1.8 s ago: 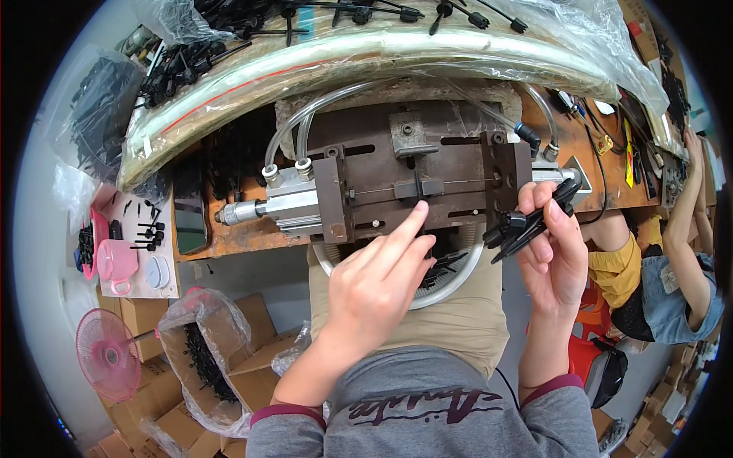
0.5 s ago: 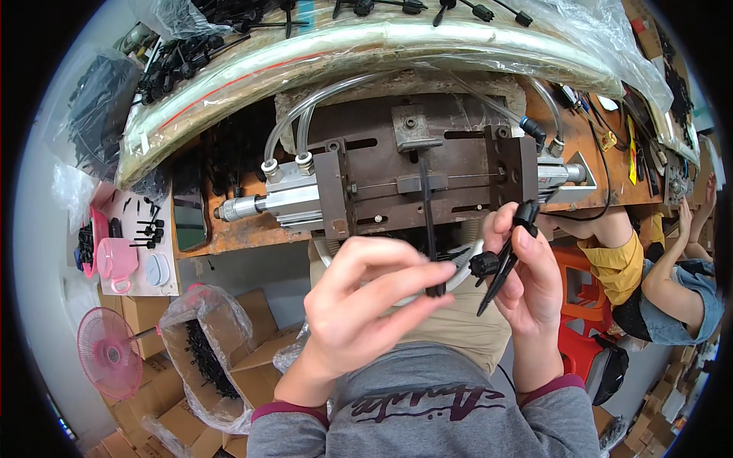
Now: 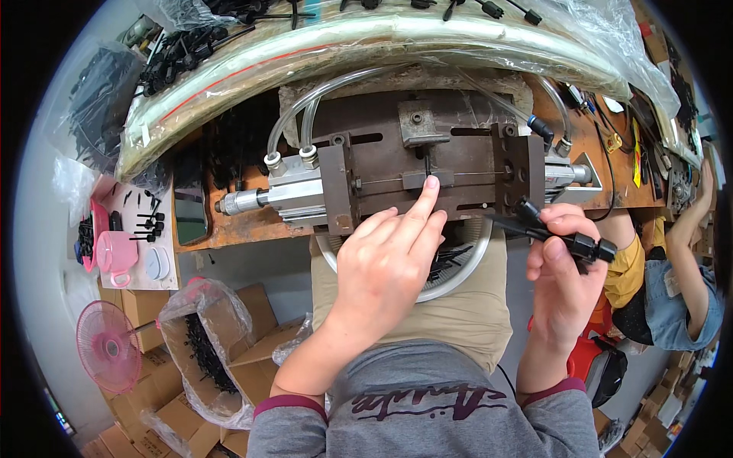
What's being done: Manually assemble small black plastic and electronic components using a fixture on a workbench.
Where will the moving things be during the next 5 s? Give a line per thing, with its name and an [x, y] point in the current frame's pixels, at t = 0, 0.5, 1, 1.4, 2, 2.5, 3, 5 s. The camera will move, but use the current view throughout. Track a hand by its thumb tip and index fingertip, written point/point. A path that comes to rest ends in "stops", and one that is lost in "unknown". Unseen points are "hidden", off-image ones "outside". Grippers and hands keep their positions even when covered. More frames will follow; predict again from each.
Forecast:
bunch of black plastic wands: [552, 235] [518, 254] [497, 260] [477, 258] [527, 242] [532, 249] [540, 255] hidden
black plastic wand: hidden hidden hidden [459, 272] [428, 174] [429, 170] [371, 293] hidden
black plastic wand: hidden hidden hidden hidden hidden hidden [483, 306] [428, 172]
left hand: [432, 241]/[436, 219] [432, 242]/[433, 219] [437, 289]/[413, 208] [451, 303]/[448, 254] [426, 245]/[430, 224] [434, 243]/[436, 218] [438, 357]/[454, 303] [424, 246]/[425, 233]
right hand: [544, 244]/[549, 222] [500, 249]/[515, 229] [487, 261]/[490, 237] [470, 267]/[469, 245] [501, 242]/[518, 230] [523, 262]/[526, 248] [530, 274]/[517, 260] [518, 270]/[542, 206]

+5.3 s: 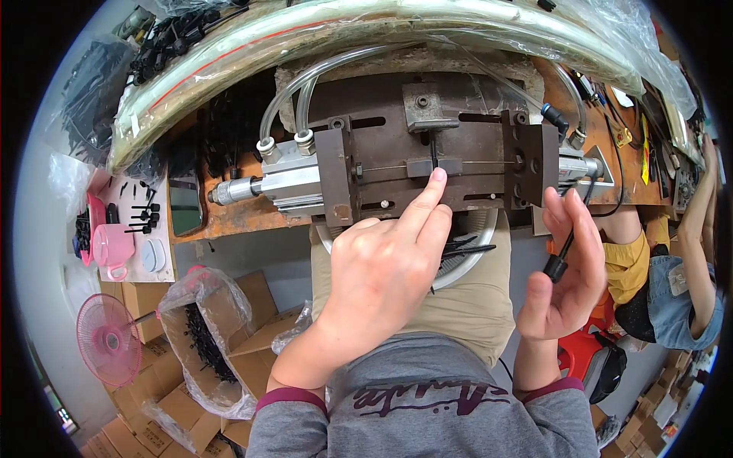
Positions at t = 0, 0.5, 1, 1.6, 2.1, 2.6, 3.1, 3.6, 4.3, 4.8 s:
black plastic wand: [435, 159] [438, 180] [372, 250] [395, 268] hidden [148, 241] [375, 289] hidden hidden hidden
black plastic wand: [568, 238] [497, 206] [434, 157] [436, 178] hidden hidden hidden hidden hidden hidden
left hand: [428, 234]/[430, 221] [434, 260]/[437, 238] [394, 266]/[417, 264] [407, 281]/[446, 279] unknown
right hand: [531, 283]/[576, 219] [477, 254]/[490, 237] [446, 235]/[446, 217] [436, 244]/[437, 219] [482, 234]/[477, 202] [455, 242]/[440, 209] [396, 228]/[376, 232] [453, 232]/[440, 208] [508, 206]/[501, 187] outside

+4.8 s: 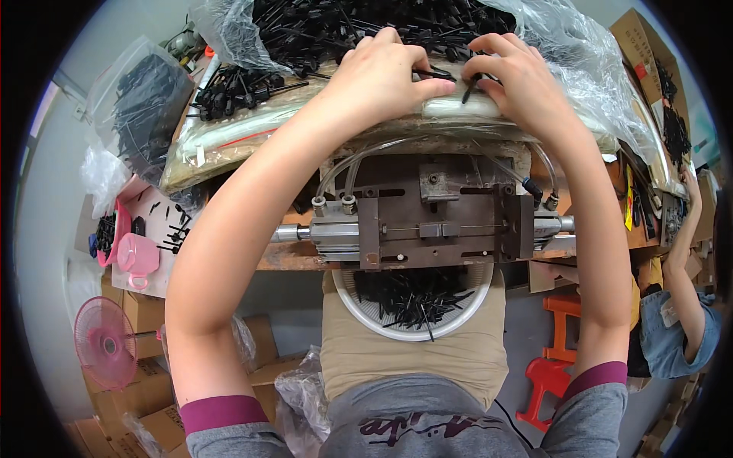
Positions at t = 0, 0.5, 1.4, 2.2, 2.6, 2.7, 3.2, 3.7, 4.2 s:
black plastic wand: [433, 74] [420, 126] [440, 221] [440, 226] hidden hidden hidden hidden hidden
black plastic wand: [472, 86] [518, 54] [499, 180] [469, 236] [438, 220] [439, 220] [441, 232] hidden hidden
black plastic wand: hidden hidden hidden hidden hidden hidden hidden [415, 114] [440, 223]
black plastic wand: hidden hidden hidden hidden hidden hidden [509, 77] [512, 69] [528, 85]
left hand: [442, 89]/[416, 65] [429, 154]/[444, 102] [440, 280]/[443, 261] [440, 291]/[442, 271] [415, 271]/[411, 240] [397, 214]/[396, 191] [405, 82]/[395, 66] [411, 139]/[407, 115] [442, 291]/[442, 271]
right hand: [486, 78]/[474, 64] [520, 61]/[509, 40] [505, 226]/[510, 201] [463, 281]/[471, 262] [447, 281]/[445, 267] [447, 279]/[444, 266] [448, 262]/[459, 244] [508, 71]/[514, 59] [531, 90]/[532, 76]

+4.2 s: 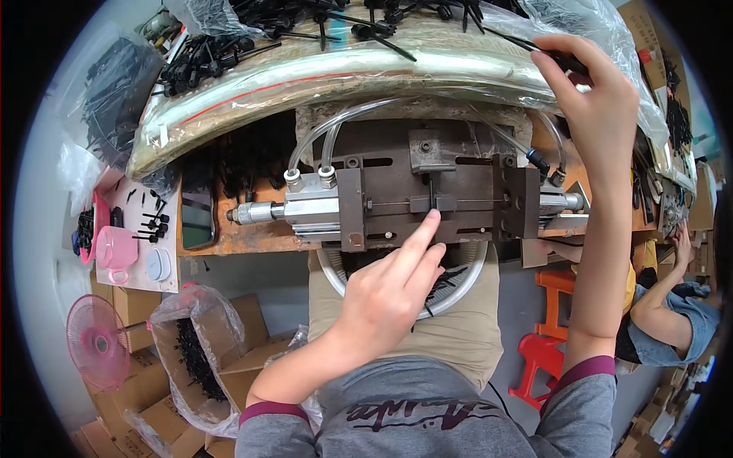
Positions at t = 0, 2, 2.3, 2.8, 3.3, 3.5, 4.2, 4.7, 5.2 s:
black plastic wand: [536, 48] [524, 214] [534, 231] [434, 199] [432, 195] [431, 195] [481, 254] [514, 290] [475, 313]
black plastic wand: [387, 44] [387, 44] [387, 44] [416, 40] [419, 22] [441, 27] [450, 221] [441, 228] [443, 233]
left hand: [436, 273]/[436, 252] [430, 265]/[434, 244] [436, 260]/[437, 227] [381, 37]/[387, 17] [409, 28]/[413, 17] [427, 40]/[442, 20] [431, 285]/[437, 260] [421, 298]/[426, 274] [421, 297]/[426, 274]
right hand: [539, 54]/[540, 40] [518, 258]/[524, 204] [486, 288]/[515, 245] [429, 269]/[439, 253] [429, 258]/[436, 245] [429, 258]/[435, 246] [483, 262]/[499, 244] [470, 275]/[480, 241] [440, 288]/[445, 259]

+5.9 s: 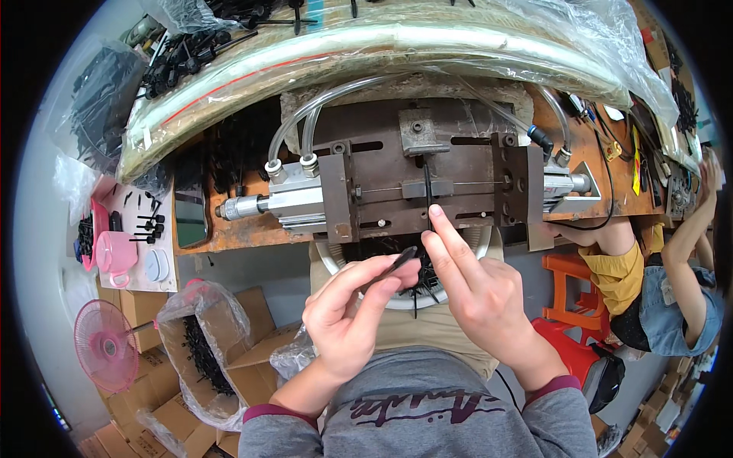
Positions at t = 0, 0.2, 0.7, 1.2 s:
black plastic wand: [429, 190] [427, 185] [427, 180] [430, 205]
black plastic wand: [389, 269] [366, 262] [368, 234] [399, 206]
left hand: [391, 280]/[391, 251] [371, 284]/[371, 246] [374, 315]/[345, 233] [407, 280]/[406, 244]
right hand: [456, 270]/[436, 233] [454, 270]/[433, 229] [456, 266]/[436, 225] [473, 255]/[477, 210]

